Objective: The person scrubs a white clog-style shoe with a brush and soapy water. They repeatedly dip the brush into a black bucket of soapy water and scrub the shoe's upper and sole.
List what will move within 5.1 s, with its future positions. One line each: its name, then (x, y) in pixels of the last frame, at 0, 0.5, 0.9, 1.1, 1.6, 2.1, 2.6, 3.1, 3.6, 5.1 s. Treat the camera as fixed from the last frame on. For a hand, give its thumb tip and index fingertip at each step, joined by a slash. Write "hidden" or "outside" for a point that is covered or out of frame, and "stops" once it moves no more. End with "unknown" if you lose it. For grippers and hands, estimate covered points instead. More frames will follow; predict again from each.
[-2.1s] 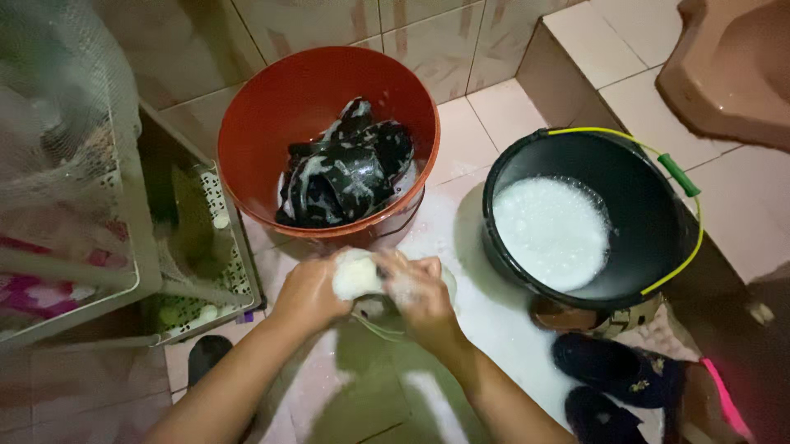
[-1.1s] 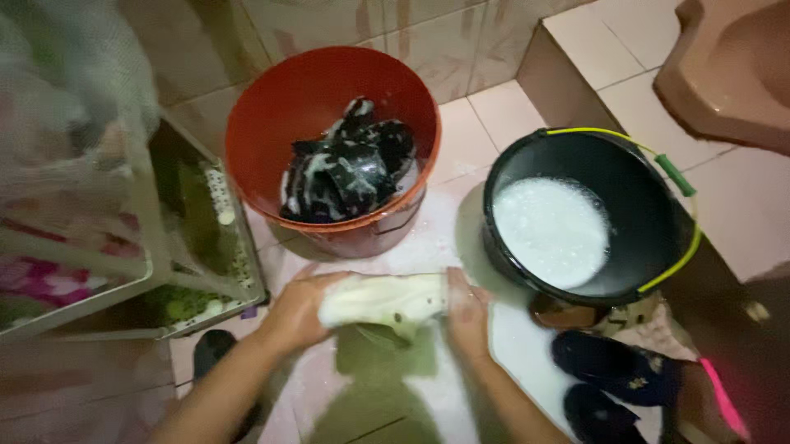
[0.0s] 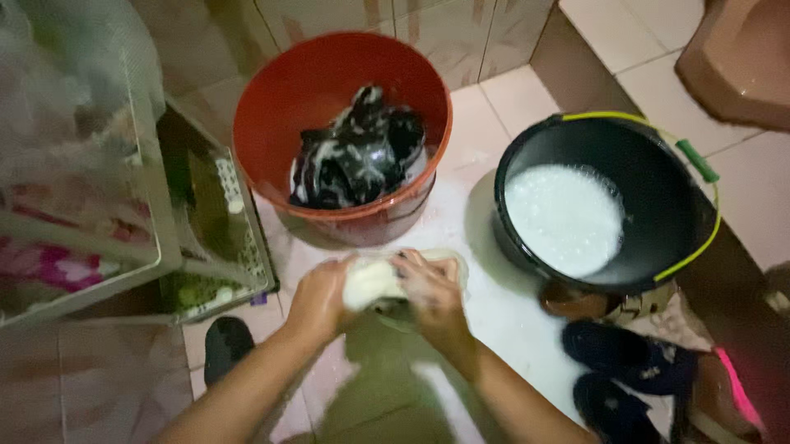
white clog shoe: (395, 281) (395, 269) (398, 273) (390, 278) (379, 272) (377, 289) (374, 304) (393, 303) (392, 303) (386, 287)
small dark scrub brush: (413, 269) (394, 276) (385, 273) (439, 268) (452, 261) (571, 219) (541, 230) (546, 222) (541, 193) (412, 276)
left hand: (363, 304)/(365, 261) (362, 290)/(359, 255) (363, 292)/(352, 263) (361, 297)/(348, 254) (355, 278)/(344, 264) (319, 283)/(340, 290) (338, 358)/(335, 287) (364, 375)/(361, 332) (360, 363)/(363, 315) (365, 331)/(368, 288)
right hand: (406, 283)/(394, 268) (394, 306)/(373, 286) (378, 297)/(365, 279) (423, 286)/(412, 263) (464, 285)/(429, 257) (574, 218)/(576, 221) (532, 245)/(536, 242) (538, 236)/(535, 232) (545, 184)/(523, 172) (410, 296)/(395, 289)

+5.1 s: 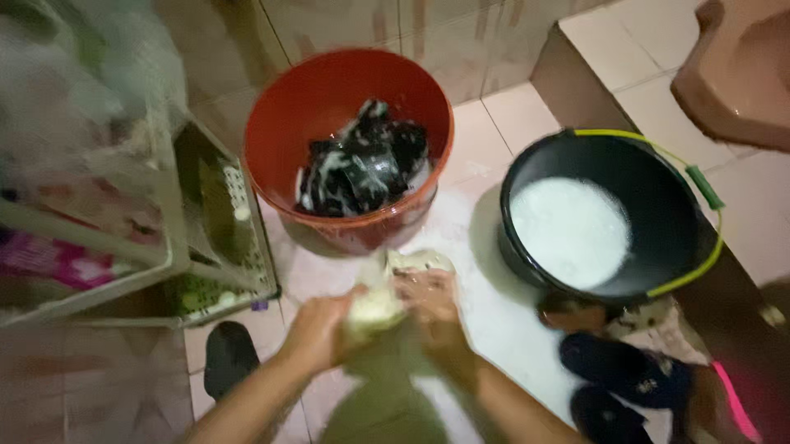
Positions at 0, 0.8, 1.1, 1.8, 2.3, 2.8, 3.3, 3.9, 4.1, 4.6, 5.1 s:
white clog shoe: (393, 294) (389, 300) (391, 300) (391, 322) (381, 320) (382, 320) (391, 317) (370, 302) (368, 320) (365, 296) (356, 307)
small dark scrub brush: (417, 284) (424, 275) (449, 266) (445, 272) (421, 317) (565, 165) (560, 232) (407, 284) (444, 259) (371, 305) (375, 334)
left hand: (371, 338)/(375, 295) (354, 353)/(363, 308) (354, 354)/(359, 307) (328, 372)/(356, 350) (326, 362)/(345, 352) (351, 374)/(352, 346) (396, 310)/(417, 323) (387, 336)/(395, 340) (372, 360)/(402, 319) (323, 272)/(392, 282) (293, 286)/(384, 287)
right hand: (415, 303)/(401, 296) (434, 283)/(422, 265) (436, 274)/(425, 260) (434, 281)/(424, 261) (412, 336)/(400, 315) (565, 172)/(573, 141) (552, 224)/(551, 231) (413, 299)/(417, 283) (403, 299)/(403, 275) (363, 330)/(351, 302) (357, 354)/(343, 333)

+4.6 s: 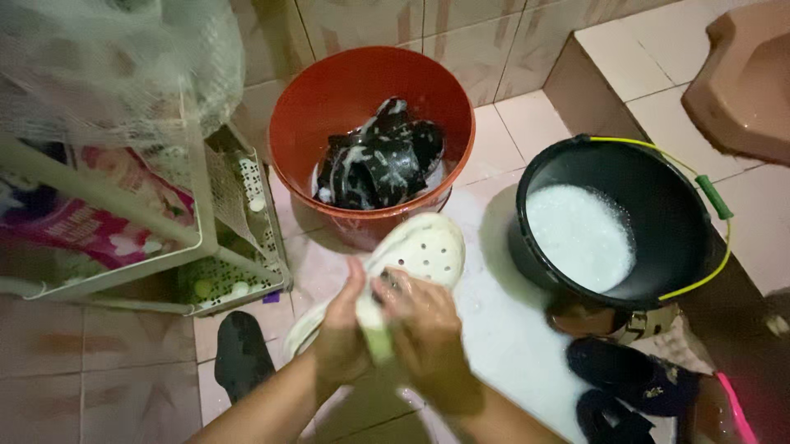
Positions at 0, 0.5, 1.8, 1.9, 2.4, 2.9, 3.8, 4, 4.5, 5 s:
white clog shoe: (389, 281) (384, 289) (380, 320) (377, 316) (376, 317) (372, 316) (375, 278) (380, 287) (382, 316) (375, 320)
small dark scrub brush: (399, 287) (400, 316) (478, 275) (432, 312) (445, 287) (444, 257) (396, 283) (454, 256) (577, 236) (562, 245)
left hand: (351, 256)/(415, 269) (324, 266)/(410, 271) (376, 353)/(403, 346) (380, 352)/(407, 344) (381, 357)/(392, 361) (342, 296)/(395, 293) (338, 280)/(374, 276) (338, 280)/(384, 278) (383, 306)/(406, 321) (367, 306)/(386, 319)
right hand: (390, 311)/(379, 284) (382, 334)/(370, 313) (450, 295)/(451, 270) (428, 319)/(419, 299) (423, 305)/(416, 278) (431, 286)/(417, 259) (376, 319)/(363, 299) (441, 276)/(430, 244) (574, 233)/(572, 234) (552, 249)/(547, 243)

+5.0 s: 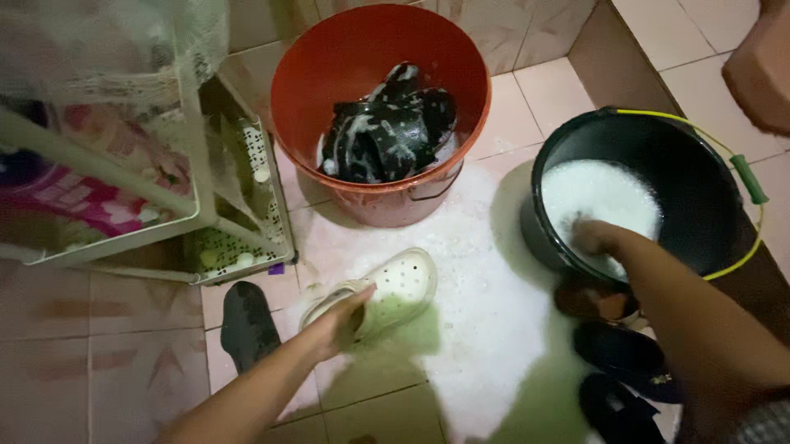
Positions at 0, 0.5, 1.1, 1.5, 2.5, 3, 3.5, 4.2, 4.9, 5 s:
white clog shoe: (380, 298) (403, 282) (393, 286) (375, 272) (359, 264) (373, 251) (368, 265) (381, 267) (379, 266) (385, 261)
small dark scrub brush: (580, 229) (372, 271) (365, 293) (369, 304) (364, 325) (360, 290) (373, 314) (406, 283) (419, 265) (396, 263)
left hand: (372, 285)/(391, 298) (332, 261)/(418, 288) (287, 267)/(409, 278) (252, 267)/(387, 263) (256, 262)/(383, 262) (250, 254)/(383, 252) (259, 258)/(375, 258) (325, 276)/(385, 279) (326, 282)/(371, 279) (338, 273)/(387, 280)
right hand: (569, 233)/(564, 227) (379, 305)/(363, 260) (366, 326)/(342, 291) (373, 332)/(346, 298) (369, 354)/(334, 317) (368, 334)/(340, 302) (380, 324)/(348, 295) (413, 297)/(384, 269) (419, 296)/(388, 268) (390, 322)/(367, 293)

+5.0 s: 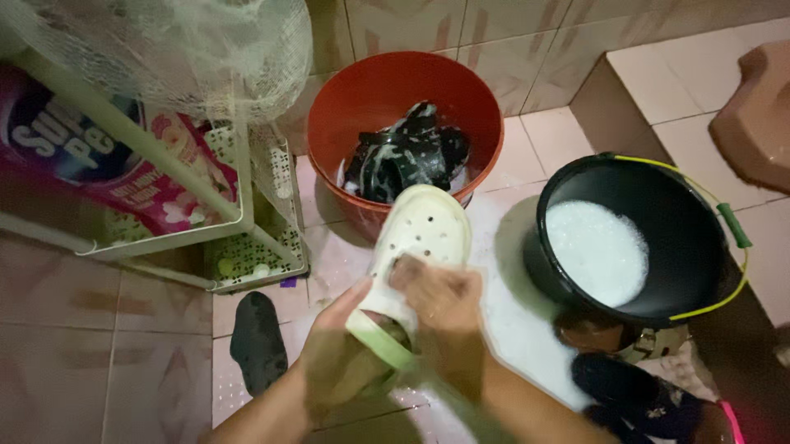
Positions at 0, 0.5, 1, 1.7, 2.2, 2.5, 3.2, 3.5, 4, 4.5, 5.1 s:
white clog shoe: (407, 271) (400, 264) (434, 332) (443, 335) (467, 287) (469, 287) (472, 297) (468, 293) (462, 292) (468, 296) (450, 309)
small dark scrub brush: (417, 274) (583, 210) (545, 223) (552, 245) (538, 251) (527, 256) (480, 277) (483, 270) (472, 261) (472, 268) (461, 275)
left hand: (364, 279)/(409, 289) (377, 272)/(403, 280) (407, 315)/(402, 325) (399, 332)/(374, 321) (437, 307)/(424, 280) (438, 305)/(430, 274) (477, 286)/(464, 253) (466, 289)/(457, 253) (465, 290)/(461, 263) (457, 309)/(455, 267) (439, 335)/(417, 257)
right hand: (409, 329)/(390, 299) (593, 214)/(587, 192) (551, 225)/(548, 213) (548, 241)/(545, 238) (534, 259)/(528, 264) (542, 255)/(536, 263) (491, 294)/(474, 291) (475, 282)/(458, 256) (469, 289)/(453, 273) (469, 270)/(455, 252) (463, 285)/(460, 284)

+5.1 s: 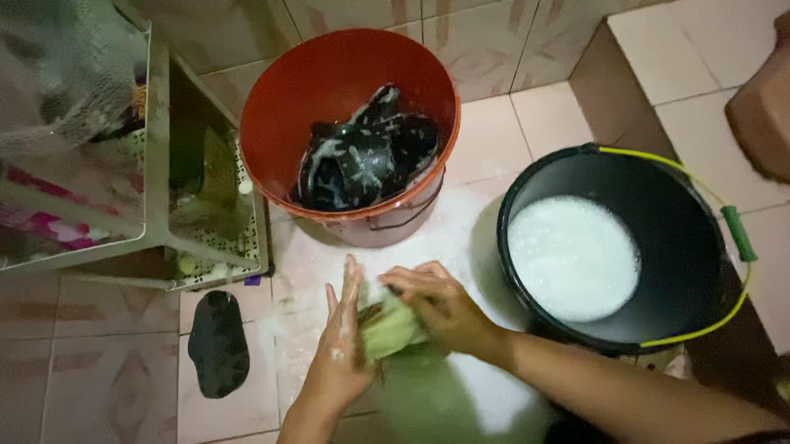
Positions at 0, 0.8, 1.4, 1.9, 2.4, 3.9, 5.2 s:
white clog shoe: (395, 327) (410, 327) (425, 306) (430, 309) (439, 302) (412, 337) (406, 328)
small dark scrub brush: (405, 291) (425, 295) (531, 190) (559, 256) hidden (418, 313) (448, 306)
left hand: (384, 353)/(358, 270) (390, 342)/(369, 254) (442, 343)/(370, 237) (436, 372)/(389, 275) (437, 369)/(400, 292) (443, 365)/(422, 323) (429, 355)/(401, 306)
right hand: (406, 302)/(403, 300) (426, 312)/(399, 292) (547, 191)/(531, 182) (542, 249)/(543, 255) (537, 250)/(539, 255) (440, 343)/(413, 323) (443, 323)/(422, 307)

